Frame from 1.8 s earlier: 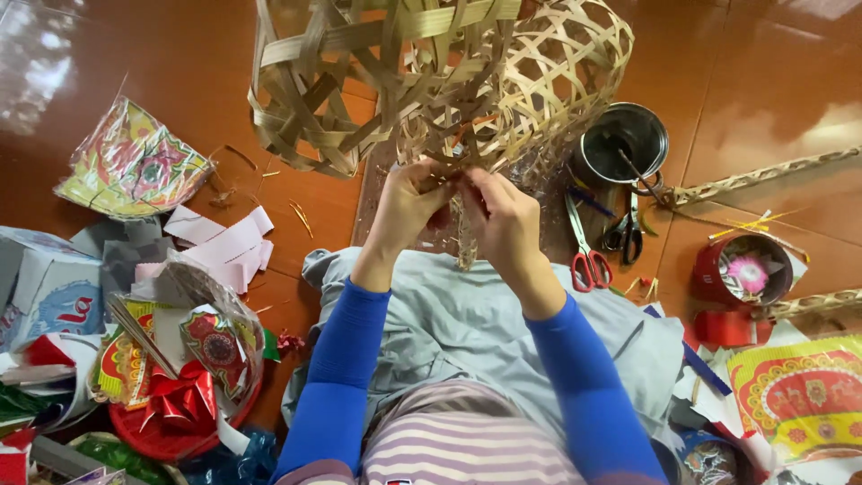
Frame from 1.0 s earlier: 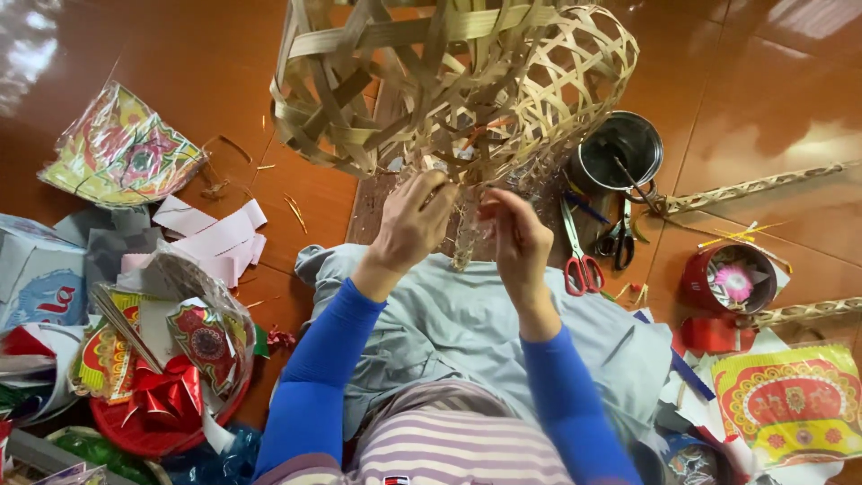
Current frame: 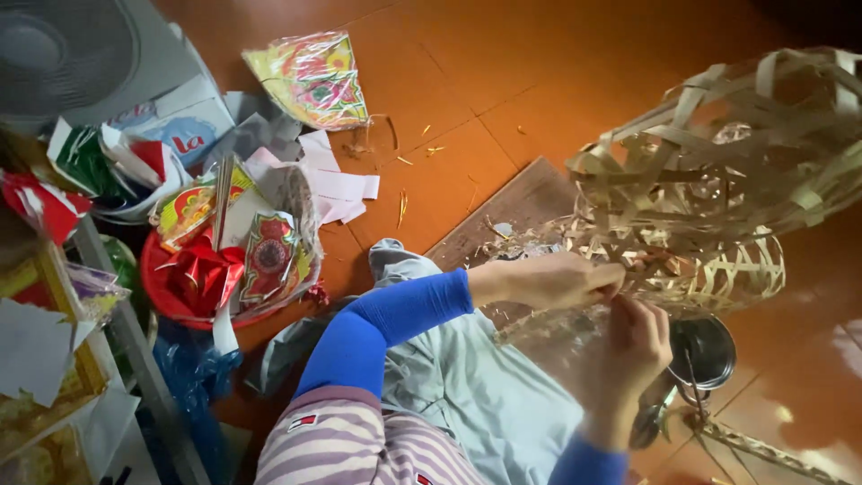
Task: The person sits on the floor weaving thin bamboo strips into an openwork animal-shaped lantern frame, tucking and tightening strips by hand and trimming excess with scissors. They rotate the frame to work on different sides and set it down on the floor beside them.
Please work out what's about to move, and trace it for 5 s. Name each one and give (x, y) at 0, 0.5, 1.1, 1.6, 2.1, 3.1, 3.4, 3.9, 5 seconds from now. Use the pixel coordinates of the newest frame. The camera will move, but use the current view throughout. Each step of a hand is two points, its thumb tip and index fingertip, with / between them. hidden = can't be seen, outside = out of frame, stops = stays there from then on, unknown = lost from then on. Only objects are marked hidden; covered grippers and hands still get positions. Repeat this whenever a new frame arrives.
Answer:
woven bamboo animal frame: (694, 209) (688, 193) (695, 204) (694, 194) (702, 189) (695, 185) (694, 186) (686, 205) (588, 209)
left hand: (604, 303)/(606, 293) (596, 306)/(614, 295) (577, 281)/(592, 273) (592, 302)/(612, 292) (605, 293)/(625, 274) (601, 288)/(602, 277) (604, 288)/(607, 286) (585, 287)/(596, 271) (556, 259)/(565, 245)
right hand: (618, 305)/(622, 296) (615, 297)/(627, 286) (637, 298)/(637, 302) (638, 294)/(639, 298) (615, 290)/(635, 286) (616, 286)/(621, 281) (609, 282)/(619, 276) (614, 274)/(619, 265) (562, 379)/(566, 376)

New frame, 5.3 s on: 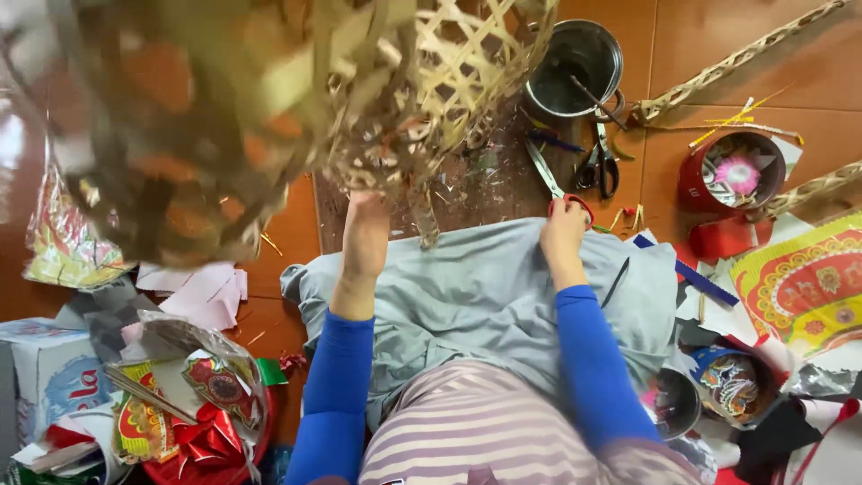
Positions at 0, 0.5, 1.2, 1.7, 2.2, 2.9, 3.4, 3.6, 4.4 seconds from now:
woven bamboo animal frame: (357, 94) (350, 76) (338, 128) (366, 175) (363, 121) (376, 91) (389, 96) stops
left hand: (372, 193)/(377, 174) (343, 157)/(365, 137) (262, 189)/(272, 187) (309, 205)/(331, 201) (316, 151)/(339, 141) (353, 116)/(362, 90) (363, 182)/(371, 177) (376, 212)/(377, 206) (412, 211)/(386, 194)
right hand: (548, 216)/(552, 202) (549, 218)/(559, 195) (553, 163)/(556, 134) (633, 150)/(622, 127) (551, 148)/(547, 120) (544, 218)/(545, 211) (544, 227)/(545, 217) (546, 226)/(547, 216) (515, 220)/(523, 220)

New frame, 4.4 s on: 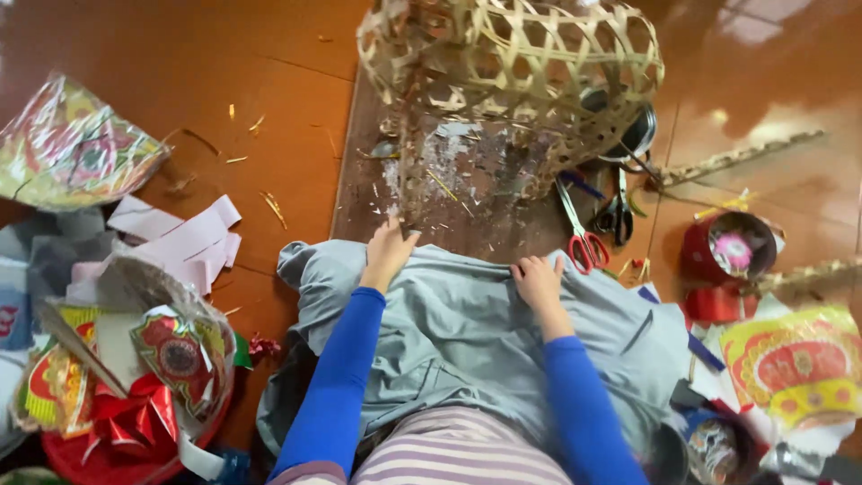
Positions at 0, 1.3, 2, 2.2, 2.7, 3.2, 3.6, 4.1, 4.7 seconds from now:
woven bamboo animal frame: (505, 74) (472, 26) (312, 104) (331, 102) (341, 101) (306, 75) (270, 74) (263, 91) (272, 90)
left hand: (418, 234)/(396, 213) (364, 201)/(358, 180) (393, 254)/(397, 242) (388, 246)/(396, 239) (428, 242)/(402, 213) (429, 248)/(406, 214) (439, 260)/(414, 231) (437, 266)/(410, 236) (432, 265)/(410, 235)
right hand: (512, 265)/(519, 267) (505, 199)/(511, 185) (507, 219)/(513, 208) (558, 250)/(564, 240) (460, 187)/(461, 181) (409, 128)/(435, 72) (419, 132)/(437, 72) stops

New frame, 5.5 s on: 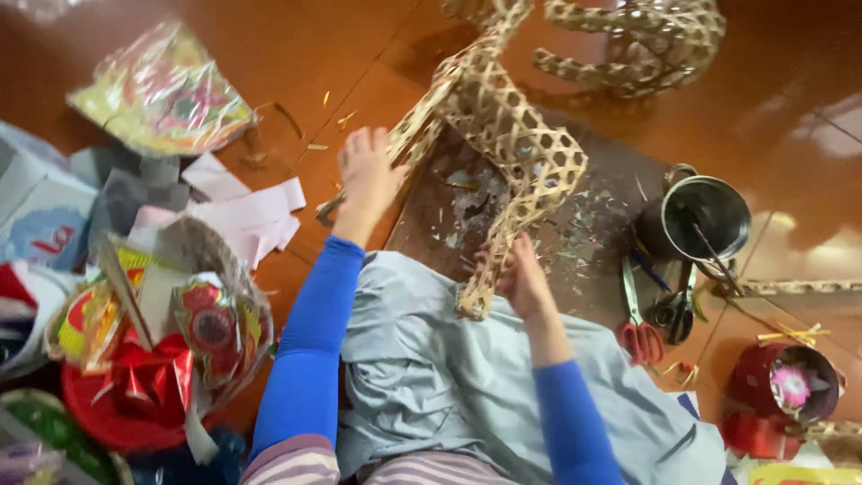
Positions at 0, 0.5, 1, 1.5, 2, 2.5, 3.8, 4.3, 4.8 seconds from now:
woven bamboo animal frame: (505, 121) (674, 126) (633, 168) (642, 162) (588, 195) (594, 231) (603, 167) (610, 177) (620, 133)
left hand: (407, 167)/(382, 128) (464, 193)/(451, 157) (488, 226)/(485, 204) (496, 231)/(486, 210) (469, 222)/(466, 194) (493, 190)/(489, 178) (468, 264)/(471, 258) (490, 262)/(487, 242) (498, 437)/(511, 432)
right hand: (520, 237)/(512, 228) (578, 257)/(611, 228) (589, 266)/(596, 260) (602, 266)/(605, 258) (607, 253)/(614, 240) (600, 251)/(605, 238) (593, 300)/(604, 293) (663, 370)/(665, 367) (640, 359)/(643, 362)

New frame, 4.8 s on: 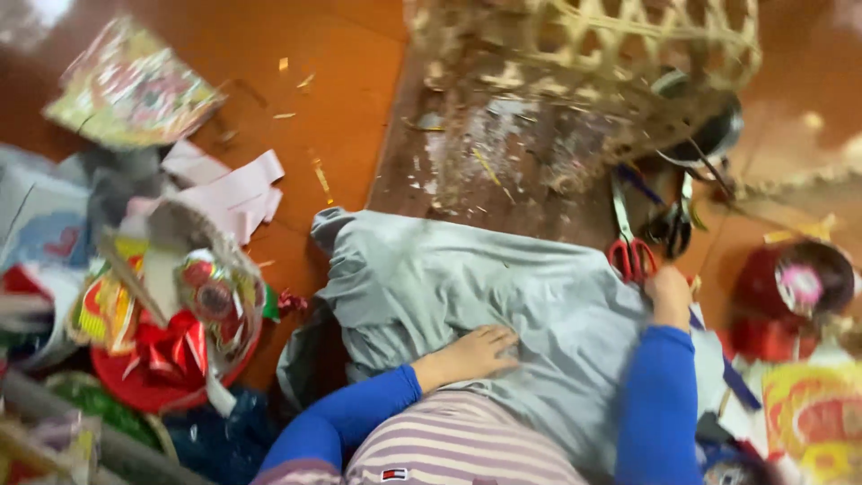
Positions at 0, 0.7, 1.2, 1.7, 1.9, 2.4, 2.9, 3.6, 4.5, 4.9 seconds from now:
woven bamboo animal frame: (579, 61) (579, 61) (579, 61) (579, 61) (579, 61) (579, 61) (579, 61) (579, 61) (592, 7) (590, 10)
thin green twist tie: (696, 217) (696, 217) (696, 217) (696, 217) (699, 205) (627, 233) (493, 286) (451, 214) (513, 272) (515, 272)
left hand: (503, 366)/(515, 360) (495, 357)/(516, 348) (511, 346)/(527, 338) (499, 350)/(521, 343) (496, 355)/(519, 345) (510, 351)/(521, 335) (490, 249)/(493, 221) (438, 182)/(438, 177) outside outside
right hand: (654, 275)/(658, 278) (674, 231)/(683, 235) (678, 214)/(683, 204) (696, 209)/(703, 211) (688, 211)/(706, 206) (809, 203)/(813, 201) (494, 234)/(496, 227) (495, 213)/(498, 211) (525, 273)/(525, 275) (529, 275)/(526, 275)

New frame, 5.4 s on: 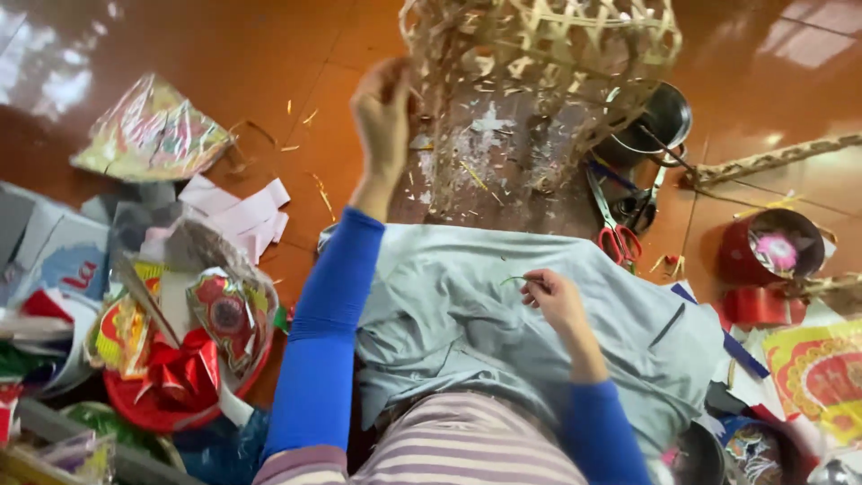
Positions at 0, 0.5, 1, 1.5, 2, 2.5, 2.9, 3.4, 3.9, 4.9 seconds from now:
woven bamboo animal frame: (539, 54) (535, 43) (496, 8) (490, 18) (495, 24) (486, 8) outside outside outside (500, 17)
thin green twist tie: (513, 279) (528, 260) outside outside hidden hidden hidden hidden outside outside
left hand: (407, 69)/(408, 56) outside outside outside outside (434, 21)/outside (430, 50)/(444, 17) (464, 30)/(466, 9) (476, 25)/outside (483, 14)/(476, 5)
right hand: (529, 283)/(524, 277) (544, 263)/(547, 259) (538, 9)/(545, 27) outside/(506, 11) outside (490, 1)/outside (496, 10)/outside (491, 14)/outside (480, 18)/(489, 11) (500, 11)/(505, 4)

